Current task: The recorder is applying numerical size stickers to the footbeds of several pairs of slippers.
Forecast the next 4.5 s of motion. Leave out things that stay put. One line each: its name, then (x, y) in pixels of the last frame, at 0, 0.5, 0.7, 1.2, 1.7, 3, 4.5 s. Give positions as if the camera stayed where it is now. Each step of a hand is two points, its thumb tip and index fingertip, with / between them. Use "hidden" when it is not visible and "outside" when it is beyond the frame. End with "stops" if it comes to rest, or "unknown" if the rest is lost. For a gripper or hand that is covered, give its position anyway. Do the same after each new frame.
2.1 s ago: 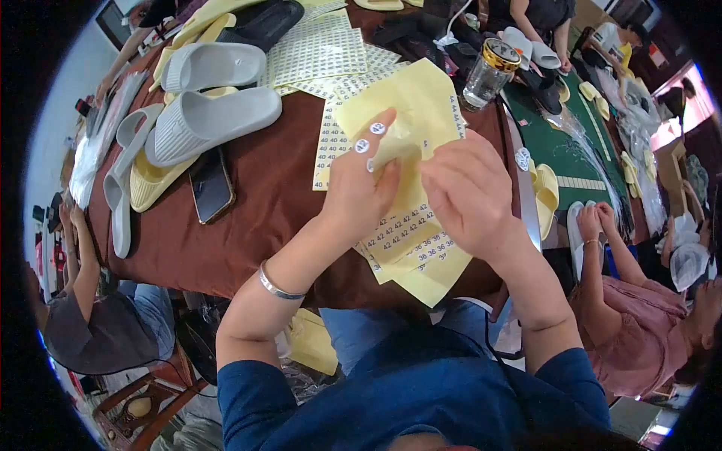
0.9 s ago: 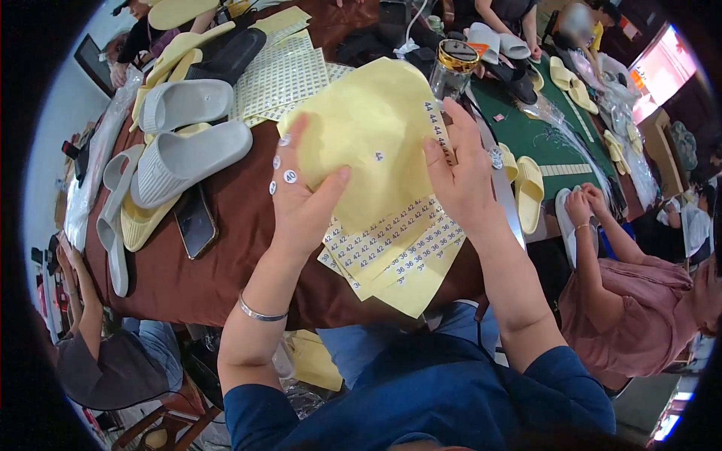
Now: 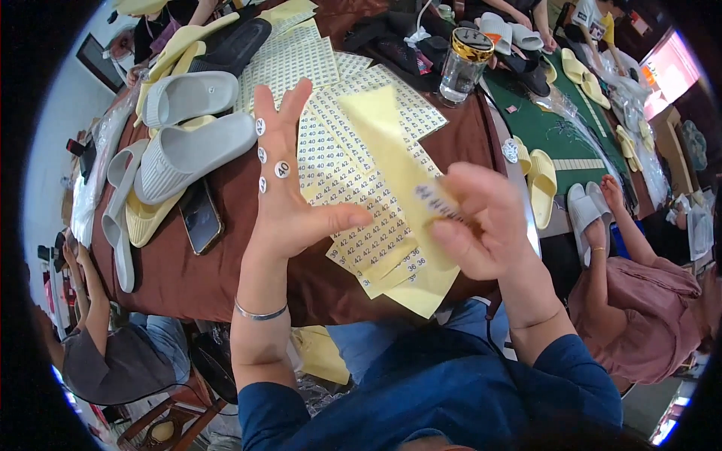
nearly empty yellow size 44 sticker sheet: (397, 169) (397, 184) (389, 180) (369, 148) (365, 151) (359, 143) (243, 163)
round size 44 sticker: hidden hidden (395, 192) (383, 161) (395, 158) (332, 212) hidden
round size 42 sticker: (259, 127) hidden hidden hidden hidden (327, 133) hidden
left hand: (375, 215)/(266, 90) (402, 216)/(379, 129) (386, 195)/(367, 123) (375, 173)/(351, 116) (377, 171)/(356, 124) (377, 180)/(335, 109) (171, 171)/(203, 124)
right hand: (427, 234)/(432, 173) (437, 172)/(450, 123) (435, 153)/(448, 112) (396, 189)/(392, 165) (393, 184)/(394, 170) (361, 228)/(348, 218) (426, 133)/(417, 121)

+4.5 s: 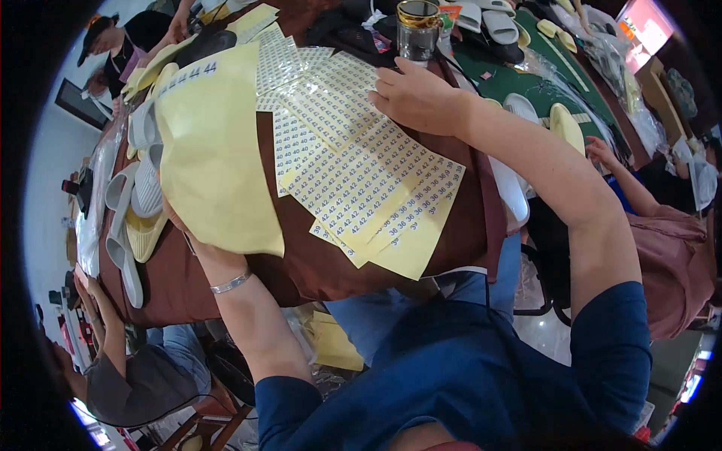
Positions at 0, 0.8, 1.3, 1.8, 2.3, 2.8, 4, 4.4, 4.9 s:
nearly empty yellow size 44 sticker sheet: (217, 152) (298, 158) (296, 163) (266, 178) stops
full size 42 sticker sheet: (338, 99) (356, 100) (388, 150) (377, 162) stops
light gray slipper: (521, 113) (521, 113) (521, 113) (521, 113) (515, 132) (566, 91) (325, 155) (334, 187) (339, 216)
light gray slipper: hidden hidden hidden hidden hidden (522, 117) (430, 151) (415, 176) (410, 180)
round size 44 sticker: hidden (230, 172) (235, 176) (219, 182) (243, 186) (267, 182) hidden (237, 182) (319, 248)
round size 42 sticker: hidden hidden hidden hidden hidden (265, 129) hidden (225, 134) (378, 182)
left hand: (161, 179)/(184, 133) (265, 154)/(236, 122) (265, 169)/(239, 135) (258, 139)/(231, 117) (271, 145)/(262, 119) (297, 143)/(281, 100) (252, 119)/(242, 116) (277, 129)/(244, 108) (364, 200)/(394, 158)
right hand: (394, 107)/(384, 97) (425, 105)/(418, 97) (438, 200)/(434, 191) (551, 137)/(553, 142) (511, 160)/(522, 157) (594, 119)/(601, 115) (472, 170)/(480, 140) (457, 180)/(462, 158) (417, 197)/(415, 186)

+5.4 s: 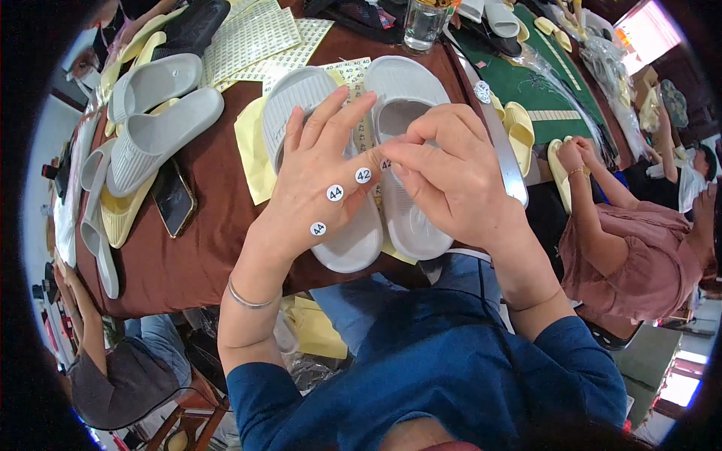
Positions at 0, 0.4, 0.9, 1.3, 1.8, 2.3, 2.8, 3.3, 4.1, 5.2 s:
light gray slipper: (322, 163) (322, 163) (322, 163) (322, 163) (322, 163) (322, 163) (322, 163) (322, 163) (322, 163) (355, 148)
light gray slipper: (408, 152) (408, 152) (408, 152) (408, 152) (408, 152) (408, 152) (408, 152) (408, 152) (408, 152) (430, 110)
round size 44 sticker: (318, 229) (322, 230) (325, 230) (311, 218) (309, 218) (308, 217) (308, 218) (307, 218) (308, 218) (246, 148)
round size 42 sticker: (386, 165) (388, 166) hidden hidden hidden hidden (424, 206) (425, 207) (426, 209) hidden
left hand: (355, 181)/(389, 147) (354, 180)/(388, 153) (357, 181)/(395, 153) (355, 166)/(387, 132) (360, 165)/(384, 132) (363, 164)/(384, 131) unknown
right hand: (404, 171)/(394, 152) (399, 173)/(397, 160) (406, 181)/(408, 172) (447, 216)/(443, 209) (440, 209)/(440, 204) (441, 208)/(439, 203) (436, 205)/(434, 200) (445, 205)/(445, 200) (440, 208)/(436, 201) (369, 140)/(376, 110)

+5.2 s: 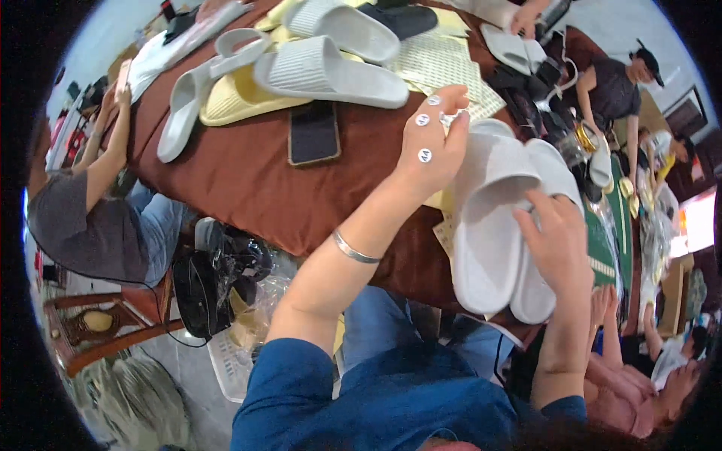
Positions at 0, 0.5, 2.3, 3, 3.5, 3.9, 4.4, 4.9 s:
light gray slipper: (493, 214) (307, 20) (356, 6) stops
light gray slipper: (549, 220) outside (307, 24) stops
pale yellow slipper: hidden hidden (573, 257) (610, 254) (560, 238) (535, 230) (519, 223) (519, 223)
pale yellow slipper: hidden hidden hidden (635, 263) (604, 237) (573, 225) (557, 249) (561, 250)
round size 44 sticker: (425, 156) (418, 156) (432, 189) (435, 181) (410, 154) (411, 157) (406, 164) (416, 165)
left hand: (463, 114)/(461, 93) (467, 130)/(466, 124) (468, 170)/(478, 159) (494, 202)/(507, 180) (471, 146)/(478, 127) (474, 149)/(481, 131) (464, 156)/(471, 141) (472, 165)/(479, 149)
right hand: (515, 217)/(529, 201) outside (552, 241)/(558, 241) (621, 267)/(621, 270) (588, 255)/(592, 252) (574, 234)/(582, 222) (580, 285)/(582, 279) (493, 303)/(498, 293)

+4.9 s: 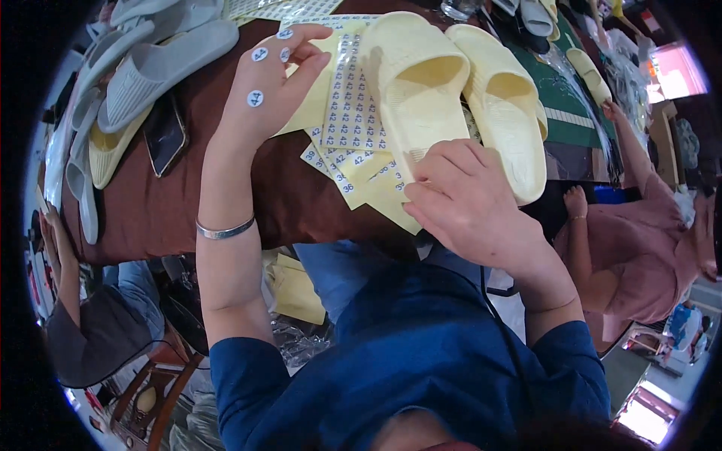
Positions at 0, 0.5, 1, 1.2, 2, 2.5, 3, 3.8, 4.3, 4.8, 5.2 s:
size 36 sticker sheet: (384, 186) (384, 186) (364, 182) (368, 179) (336, 184) (326, 186) (319, 187) (323, 187) (333, 186) (346, 186) (346, 186)
round size 44 sticker: (255, 98) (248, 108) (324, 294) (321, 294) (307, 315) (304, 316) (309, 296) (313, 293) (304, 290) (306, 192) (322, 74)
left hand: (323, 58)/(326, 36) (314, 64)/(312, 41) (358, 228)/(367, 194) (348, 230)/(362, 203) (311, 240)/(303, 227) (337, 245)/(290, 216) (345, 219)/(278, 188) (350, 217)/(288, 182) (342, 219)/(285, 183) (221, 238)/(173, 196) (425, 64)/(436, 10)
right hand: (426, 211)/(424, 198) (384, 205)/(374, 191) (413, 198)/(402, 170) (419, 200)/(405, 163) (422, 228)/(408, 170) (382, 207)/(375, 189) (371, 224)/(364, 209) (376, 226)/(375, 214) (428, 200)/(430, 195) (534, 175)/(537, 166) (541, 182)/(542, 168)

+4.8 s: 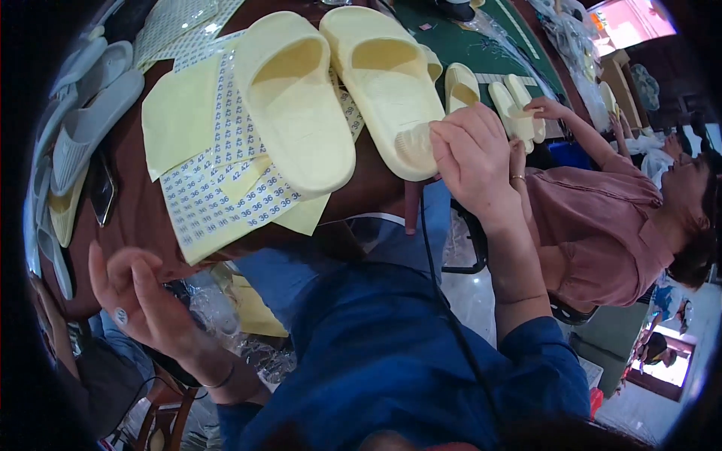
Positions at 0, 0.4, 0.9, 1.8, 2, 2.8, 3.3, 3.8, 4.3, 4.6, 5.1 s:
pale yellow slipper: (293, 101) (293, 101) (293, 101) (293, 101) (293, 101) (278, 42) (44, 206) hidden hidden hidden hidden
pale yellow slipper: (386, 92) (386, 92) (386, 92) (386, 92) (386, 92) outside hidden hidden hidden hidden hidden
round size 44 sticker: (186, 218) (169, 113) (148, 130) (152, 129) (154, 132) (222, 73) (217, 79) (213, 85) (209, 91) (183, 111) (165, 123)
left hand: (133, 271)/(97, 244) (261, 65)/(266, 8) (225, 56)/(219, 20) (217, 56)/(213, 21) (216, 60)/(212, 23) (213, 60)/(202, 35) (246, 53)/(240, 33) (265, 70)/(256, 47) (222, 68)/(218, 50) (222, 79)/(218, 58) (211, 83)/(209, 60)
right hand: (432, 140)/(431, 130) (442, 146)/(437, 129) (440, 148)/(431, 131) (454, 138)/(445, 122) (433, 143)/(420, 122) (321, 40)/(329, 1) unknown

